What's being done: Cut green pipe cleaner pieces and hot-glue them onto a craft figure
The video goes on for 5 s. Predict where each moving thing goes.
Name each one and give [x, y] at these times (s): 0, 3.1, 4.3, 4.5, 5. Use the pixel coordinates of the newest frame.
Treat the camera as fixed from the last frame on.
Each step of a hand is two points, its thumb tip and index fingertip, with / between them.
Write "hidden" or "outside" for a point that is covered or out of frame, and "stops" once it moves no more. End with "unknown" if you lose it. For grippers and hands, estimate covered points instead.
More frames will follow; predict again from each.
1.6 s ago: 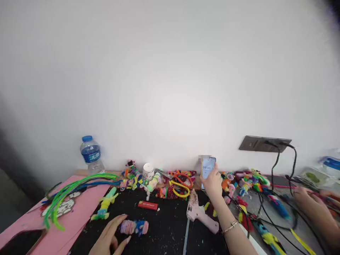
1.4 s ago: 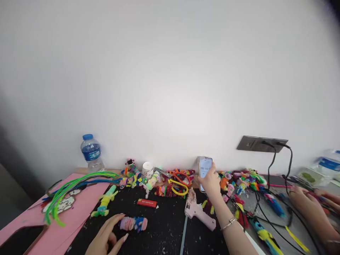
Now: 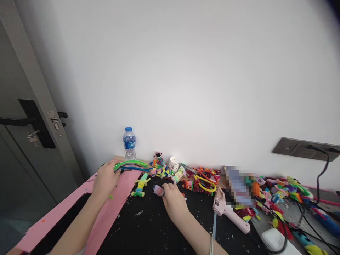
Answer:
green pipe cleaner: hidden [128, 181] [176, 222] [174, 224] [177, 224]
lime green pipe cleaner: [122, 164] [133, 168] [180, 221] stops
green pipe cleaner: hidden [125, 192] [121, 174] stops
left hand: [118, 169]/[121, 164] [142, 158]/[146, 163] [184, 228]/[181, 232] [183, 228]/[179, 236] [183, 232]/[179, 241]
right hand: [168, 196]/[162, 191] [192, 206]/[186, 200] [195, 197]/[194, 201] [198, 195]/[198, 201] [203, 193]/[200, 202]

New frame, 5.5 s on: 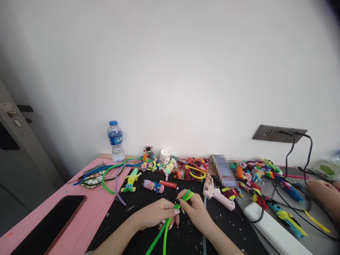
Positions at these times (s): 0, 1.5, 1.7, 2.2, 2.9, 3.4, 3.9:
green pipe cleaner: [163, 229] [173, 211] [172, 209] [168, 208] [169, 215] [186, 215] [164, 208]
lime green pipe cleaner: [167, 225] [173, 207] [172, 205] [170, 210] [178, 222] [192, 217] [193, 160]
left hand: [180, 210]/[179, 225] [172, 189]/[172, 196] [171, 191]/[169, 200] [170, 189]/[165, 200] [165, 186]/[165, 196] [163, 184]/[160, 195] [147, 175]/[144, 189]
right hand: [178, 198]/[178, 202] [167, 210]/[168, 219] [168, 206]/[167, 216] [168, 212]/[167, 215] [169, 213]/[161, 219] [176, 200]/[173, 208] [190, 156]/[189, 157]

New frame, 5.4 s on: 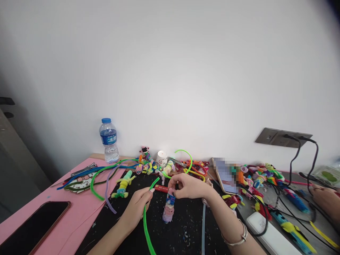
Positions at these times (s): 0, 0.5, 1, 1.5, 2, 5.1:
pink and blue craft figure: [169, 206] [166, 196] [173, 162] [169, 162] stops
green pipe cleaner: [146, 227] [146, 227] [150, 229] [181, 208] [192, 214] [176, 204]
left hand: [154, 188]/[146, 202] [154, 188]/[148, 200] [151, 185]/[144, 197] [159, 187]/[158, 198] [162, 190]/[161, 200] [155, 202]/[150, 212]
right hand: [175, 194]/[170, 193] [170, 184]/[165, 185] [178, 154]/[178, 152] [170, 214]/[164, 195] [174, 211]/[183, 222] unknown

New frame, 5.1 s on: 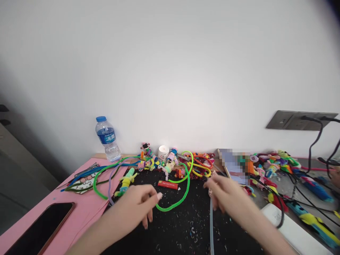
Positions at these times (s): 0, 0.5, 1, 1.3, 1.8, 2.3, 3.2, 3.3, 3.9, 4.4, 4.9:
green pipe cleaner: [180, 201] [194, 190] [195, 199] [196, 202] [207, 203] [198, 202] [199, 192] [197, 192] [183, 190] [191, 184] [193, 183]
left hand: [157, 201]/[153, 211] [169, 187]/[168, 199] [172, 191]/[168, 205] [170, 191]/[166, 203] [173, 197]/[169, 211] [171, 194]/[165, 207] [178, 213]/[170, 222] [179, 218]/[171, 225] [184, 246]/outside [178, 223]/[173, 234] [176, 224]/[172, 236]

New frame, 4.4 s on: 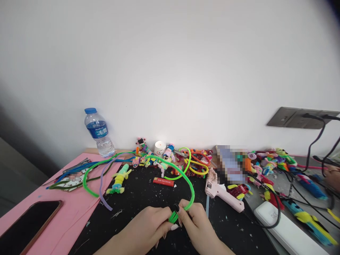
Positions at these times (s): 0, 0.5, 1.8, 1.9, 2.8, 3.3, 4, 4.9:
green pipe cleaner: [188, 181] [190, 181] [172, 188] [166, 192] [203, 181] [194, 181] [206, 182] [204, 186]
left hand: [173, 222]/[167, 234] [170, 223]/[166, 235] [181, 238]/[177, 239] [180, 241]/[176, 242] [175, 223]/[173, 220] [174, 224]/[171, 213] [173, 211]/[174, 209] [170, 210]/[169, 211]
right hand: [176, 206]/[183, 225] [176, 206]/[181, 228] [171, 220]/[180, 238] [170, 222]/[178, 240] [179, 204]/[186, 222] [175, 209]/[183, 225] [179, 204]/[182, 218] [176, 209]/[178, 224]

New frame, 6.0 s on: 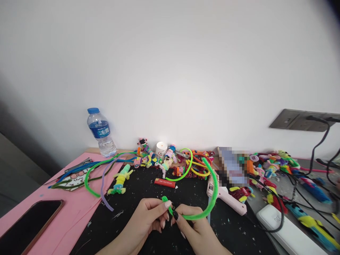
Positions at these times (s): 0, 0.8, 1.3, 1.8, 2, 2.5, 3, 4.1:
green pipe cleaner: [215, 197] [211, 190] [206, 188] [210, 184] [206, 184] [204, 184] [201, 184] [194, 186]
left hand: [171, 201]/[169, 219] [175, 214]/[164, 225] [179, 238]/[171, 245] [173, 213]/[174, 220] [173, 214]/[172, 228] [172, 214]/[174, 223] [172, 215]/[178, 208] [178, 233]/[171, 236]
right hand: [175, 214]/[174, 229] [179, 207]/[182, 226] [177, 213]/[183, 231] [180, 203]/[180, 222] [179, 205]/[180, 224] [177, 206]/[180, 225] [176, 209]/[180, 229] [178, 216]/[180, 230]

